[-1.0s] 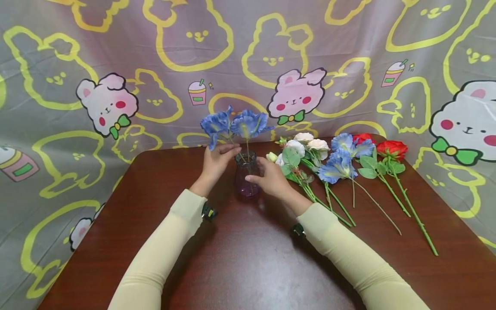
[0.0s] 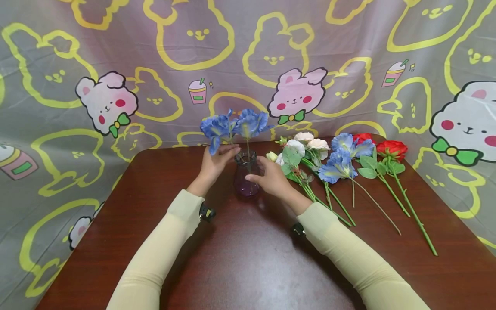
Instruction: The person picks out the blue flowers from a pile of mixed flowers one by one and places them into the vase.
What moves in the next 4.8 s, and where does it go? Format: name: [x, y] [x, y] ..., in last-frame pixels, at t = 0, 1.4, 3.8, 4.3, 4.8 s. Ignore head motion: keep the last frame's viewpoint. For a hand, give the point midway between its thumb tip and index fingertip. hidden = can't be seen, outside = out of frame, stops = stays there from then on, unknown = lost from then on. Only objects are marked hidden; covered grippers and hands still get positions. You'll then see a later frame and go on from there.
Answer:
left hand: [238, 147] [245, 165] stops
right hand: [250, 167] [249, 167] [378, 207] unknown

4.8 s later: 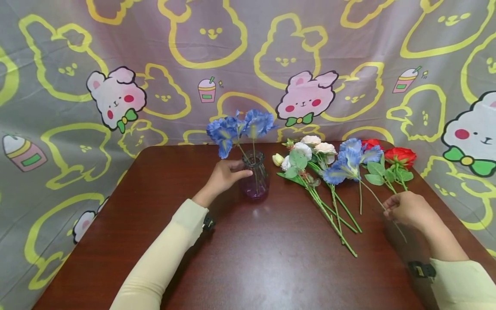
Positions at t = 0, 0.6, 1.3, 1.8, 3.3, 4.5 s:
blue artificial iris: [347, 168] [350, 150] [332, 106] [303, 100] [221, 134] [177, 107]
left hand: [250, 168] [251, 168] [251, 167] [245, 165] [245, 157] [211, 124]
right hand: [387, 214] [377, 196] [336, 167] [305, 164] [252, 188] [261, 164]

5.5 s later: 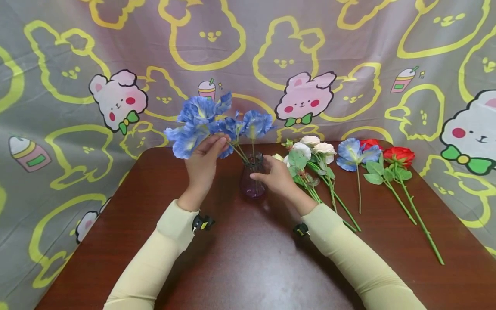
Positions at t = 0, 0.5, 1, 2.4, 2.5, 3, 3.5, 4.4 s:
blue artificial iris: [199, 124] [207, 132] [218, 132] [233, 133] [233, 133] [217, 143] [219, 151] [221, 155]
left hand: [225, 137] [231, 143] [235, 146] [242, 148] [242, 148] [241, 152] [241, 151] [249, 160]

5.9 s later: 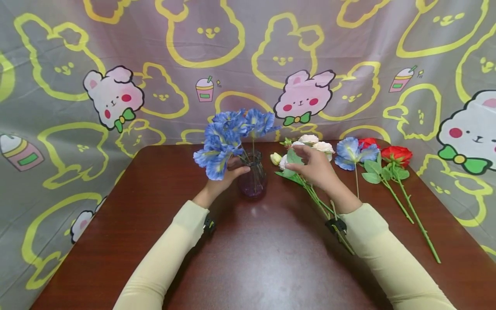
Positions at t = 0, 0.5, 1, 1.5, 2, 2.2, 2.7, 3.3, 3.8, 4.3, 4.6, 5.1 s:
blue artificial iris: [356, 155] [356, 155] [356, 155] [355, 155] [354, 155] [355, 151] [348, 129] [333, 94] [308, 103] [271, 142] [251, 146] [237, 147]
left hand: [244, 158] [245, 161] [244, 160] [244, 159] [244, 158] [245, 160] [242, 163] [237, 166] [243, 182] [266, 189] [262, 183] [252, 177]
right hand: [289, 156] [343, 156] [358, 187] [356, 197] [357, 199] [357, 195] [345, 179] [317, 163] [287, 173] [267, 196] [259, 204] [255, 205]

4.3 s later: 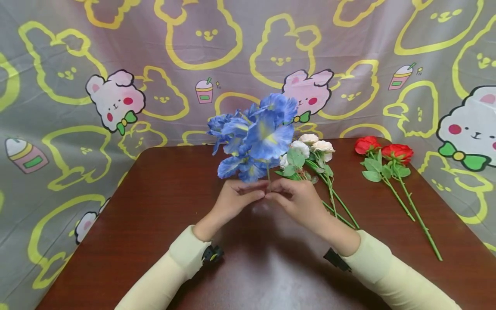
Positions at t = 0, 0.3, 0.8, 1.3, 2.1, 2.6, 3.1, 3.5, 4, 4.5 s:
blue artificial iris: [265, 139] [246, 144] [233, 145] [207, 137] [146, 113] [150, 118] [163, 116] [183, 118] [183, 107] [189, 110]
left hand: [264, 188] [260, 182] [250, 176] [230, 169] [183, 141] [192, 137] [205, 134] [216, 136] [215, 130] [220, 131]
right hand: [266, 195] [257, 203] [254, 204] [260, 188] [260, 167] [255, 170] stops

